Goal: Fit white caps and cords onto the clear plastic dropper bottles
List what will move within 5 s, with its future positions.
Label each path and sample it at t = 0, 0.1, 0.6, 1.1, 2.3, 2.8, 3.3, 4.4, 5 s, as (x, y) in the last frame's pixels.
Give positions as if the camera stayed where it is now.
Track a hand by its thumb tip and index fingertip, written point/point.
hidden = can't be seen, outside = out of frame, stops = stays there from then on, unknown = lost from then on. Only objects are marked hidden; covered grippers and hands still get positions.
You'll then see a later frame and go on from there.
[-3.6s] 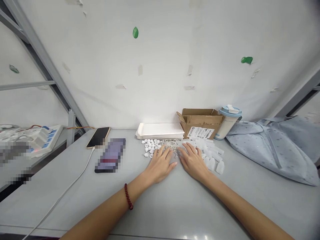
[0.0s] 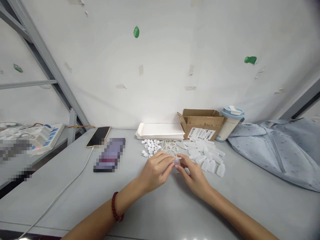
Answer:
clear plastic dropper bottle: (177, 161) (177, 160) (176, 167) (161, 171) (144, 175) (144, 175) (144, 175) (146, 172) (146, 176)
thin white cord: (175, 157) (176, 156) (177, 157) hidden (146, 163) (146, 163) (146, 163) hidden hidden
left hand: (172, 164)/(178, 161) (172, 166)/(180, 162) (178, 176)/(181, 160) (162, 181)/(163, 165) (154, 158)/(149, 147) (154, 151)/(150, 143) (149, 157)/(148, 161) (144, 185)/(148, 167) (159, 157)/(158, 157)
right hand: (177, 165)/(175, 157) (177, 163)/(175, 157) (179, 162)/(171, 159) (173, 170)/(165, 172) (170, 171)/(169, 176) (169, 169)/(168, 175) (172, 168)/(170, 173) (172, 169)/(170, 174) (175, 168)/(169, 164)

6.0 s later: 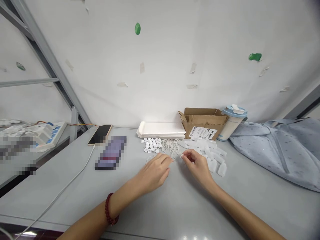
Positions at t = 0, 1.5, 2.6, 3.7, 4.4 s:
clear plastic dropper bottle: (222, 169) (221, 171) (181, 165) (177, 168) (177, 167)
thin white cord: (178, 156) (168, 162) (166, 158) (166, 162) (173, 158)
left hand: (167, 169)/(176, 163) (170, 165)/(176, 163) (170, 161)/(168, 156) (173, 166)/(175, 163) (172, 164)/(175, 157)
right hand: (184, 155)/(182, 157) (215, 163)/(223, 168) (183, 167)/(179, 161) (179, 175)/(176, 163) (179, 171)/(176, 163)

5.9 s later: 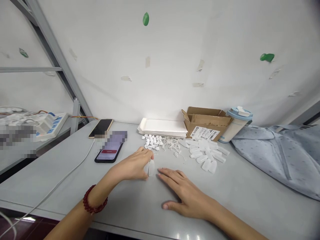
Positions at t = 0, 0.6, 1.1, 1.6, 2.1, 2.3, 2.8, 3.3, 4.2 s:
clear plastic dropper bottle: (213, 167) (213, 167) (213, 167) (213, 167) (212, 167) (213, 168) (212, 154) (181, 168) (183, 168)
thin white cord: hidden hidden hidden hidden hidden (165, 144) (167, 142) (177, 163) hidden
left hand: (146, 177)/(153, 163) (157, 158)/(155, 152) (162, 157)/(162, 156) (172, 156)/(176, 163) (171, 154)/(175, 156) (164, 147)/(168, 146) (164, 146)/(170, 146) (178, 164)/(184, 165) (175, 168)/(182, 173)

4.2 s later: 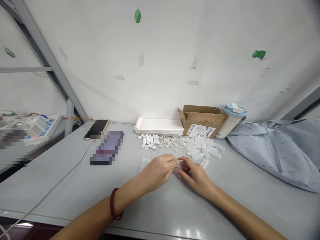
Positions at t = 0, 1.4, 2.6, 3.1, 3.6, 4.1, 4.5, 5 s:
left hand: (172, 166)/(178, 171) (181, 167)/(181, 165) (179, 170)/(181, 170) (177, 171)/(180, 169) (180, 166)/(179, 163) (179, 165)/(181, 166) (180, 165)/(183, 165) (177, 166)/(181, 162)
right hand: (179, 169)/(177, 161) (179, 175)/(178, 164) (177, 173)/(180, 168) (180, 172)/(179, 169) (183, 169)/(180, 165) stops

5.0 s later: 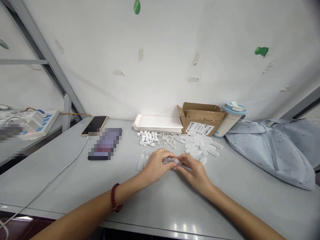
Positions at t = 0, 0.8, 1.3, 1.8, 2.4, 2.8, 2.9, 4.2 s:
clear plastic dropper bottle: (177, 162) (179, 165) (179, 164) (175, 164) (155, 162) (152, 162) stops
left hand: (175, 163)/(179, 159) (173, 159)/(179, 160) (179, 169)/(183, 160) (178, 170)/(178, 161) (157, 172)/(158, 157) (149, 174)/(155, 155) (145, 177)/(150, 155) (147, 172)/(148, 155)
right hand: (176, 166)/(177, 161) (178, 163)/(176, 158) (179, 161)/(178, 157) (176, 164)/(171, 158) (171, 178)/(164, 165) (171, 182)/(163, 167) (169, 181)/(162, 167) (149, 173)/(151, 154)

